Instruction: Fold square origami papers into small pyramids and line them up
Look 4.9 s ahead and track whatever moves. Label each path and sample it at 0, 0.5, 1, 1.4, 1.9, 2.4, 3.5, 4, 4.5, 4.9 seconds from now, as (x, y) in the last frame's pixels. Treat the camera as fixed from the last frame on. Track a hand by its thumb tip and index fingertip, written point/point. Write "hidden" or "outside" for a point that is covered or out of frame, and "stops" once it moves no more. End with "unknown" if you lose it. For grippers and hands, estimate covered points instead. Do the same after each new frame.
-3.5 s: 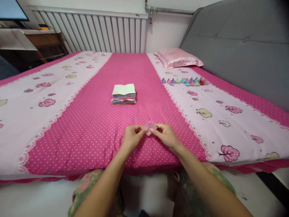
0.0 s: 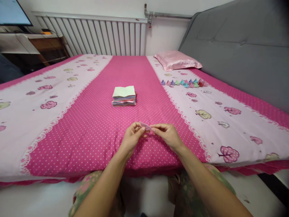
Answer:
pink origami paper pyramid: (147, 128) (151, 134) (150, 134) (149, 134) (149, 131) (153, 131) (152, 128) (152, 130) (154, 130) (156, 130)
left hand: (148, 127)/(145, 128) (153, 134)/(151, 130) (150, 130)/(150, 131) (150, 130)/(149, 131) (147, 127)/(149, 128) (152, 128)/(154, 127) (154, 129)/(153, 119) (158, 134)/(154, 125) (159, 134)/(155, 138) (159, 134)/(155, 139)
right hand: (152, 130)/(149, 127) (152, 130)/(151, 128) (153, 127)/(153, 130) (152, 127)/(151, 128) (152, 130)/(149, 124) (152, 130)/(149, 124) (152, 131)/(151, 123) (153, 129)/(152, 130) (155, 127)/(155, 128) (157, 126)/(156, 128)

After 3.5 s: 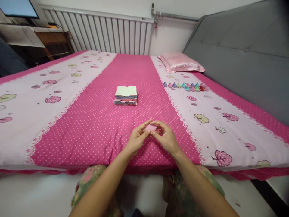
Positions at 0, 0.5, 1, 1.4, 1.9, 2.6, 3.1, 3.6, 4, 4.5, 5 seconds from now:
pink origami paper pyramid: (151, 128) (151, 130) (153, 131) (155, 130) (157, 132) (152, 127) (151, 128) (151, 130) stops
left hand: (153, 130)/(153, 120) (156, 134)/(153, 126) (158, 135)/(153, 138) (158, 135)/(153, 139) (160, 138)/(157, 140) (155, 131)/(153, 134) (153, 131)/(150, 127) (149, 132)/(151, 130) (149, 131)/(149, 125) (150, 132)/(151, 130) (149, 133)/(150, 132)
right hand: (151, 131)/(151, 123) (152, 130)/(151, 131) (154, 128)/(154, 129) (156, 127)/(155, 129) (152, 132)/(153, 134) (156, 127)/(156, 129) (154, 129)/(152, 128) (152, 132)/(150, 130) (153, 130)/(151, 129) (154, 131)/(151, 130) (153, 132)/(150, 132)

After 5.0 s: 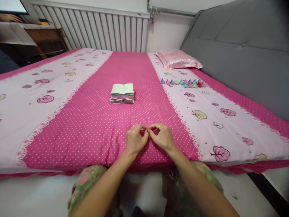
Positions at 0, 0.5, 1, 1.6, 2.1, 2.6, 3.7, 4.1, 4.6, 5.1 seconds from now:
pink origami paper pyramid: (147, 129) (147, 128) (148, 128) (147, 128) (147, 128) (147, 127) (145, 132) (145, 133) (145, 134) (142, 134)
left hand: (146, 131)/(147, 130) (144, 130)/(145, 129) (140, 128)/(142, 127) (140, 127)/(144, 126) (141, 130)/(143, 127) (146, 129)/(146, 128) (143, 134)/(145, 134) (143, 132)/(142, 133) (143, 133)/(143, 133) (141, 133)/(140, 133)
right hand: (150, 130)/(147, 130) (151, 129)/(149, 129) (155, 128)/(153, 129) (154, 127)/(151, 127) (154, 131)/(149, 129) (154, 132)/(147, 129) (147, 134)/(147, 135) (146, 133)/(146, 135) (146, 134)/(144, 133) (144, 132)/(144, 135)

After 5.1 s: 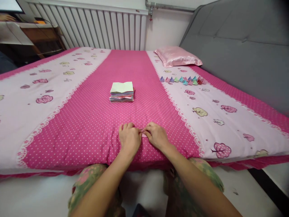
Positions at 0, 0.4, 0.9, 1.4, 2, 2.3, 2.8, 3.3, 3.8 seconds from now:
pink origami paper pyramid: (143, 132) (145, 131) (146, 131) (146, 131) (145, 128) (158, 117) (191, 90) (181, 82) (178, 80)
left hand: (142, 131)/(141, 131) (142, 130)/(141, 132) (143, 131)/(143, 134) (141, 132)/(143, 132) (128, 124)/(130, 120) (133, 123)/(132, 120) (186, 110)/(183, 108) (197, 114)/(194, 109) (197, 118)/(192, 112)
right hand: (144, 130)/(144, 133) (147, 131)/(148, 133) (150, 129)/(146, 134) (147, 135)/(147, 132) (152, 131)/(150, 131) (166, 120)/(163, 120) (195, 92)/(192, 92) (186, 83)/(184, 82) (181, 81)/(180, 81)

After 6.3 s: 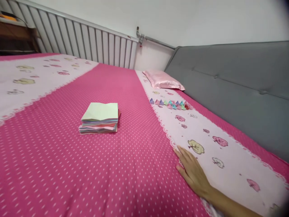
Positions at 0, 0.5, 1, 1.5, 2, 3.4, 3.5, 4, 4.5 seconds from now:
right hand: (176, 163)/(174, 147) (189, 165)/(187, 152) (220, 187)/(224, 173) (215, 183)/(221, 171) (213, 182)/(221, 172) (137, 132)/(138, 117) (122, 124)/(122, 111) (108, 121)/(106, 114) (110, 121)/(107, 118)

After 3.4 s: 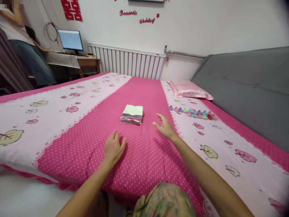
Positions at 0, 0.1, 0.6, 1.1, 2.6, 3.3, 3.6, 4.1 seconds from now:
pale green square paper: (133, 110) (133, 110) (133, 110) (132, 111) (163, 136) (162, 138) stops
left hand: (124, 140)/(120, 135) (126, 139)/(122, 134) (126, 141)/(122, 135) (126, 141)/(122, 135) (165, 134)/(164, 126) (164, 149)/(159, 131) (156, 150)/(154, 129) (156, 149)/(154, 130)
right hand: (153, 123)/(156, 115) (145, 118)/(146, 110) (136, 116)/(135, 112) (137, 117)/(136, 115) (169, 127)/(168, 119) (162, 137)/(166, 130) (168, 132)/(174, 125) (155, 141)/(155, 131)

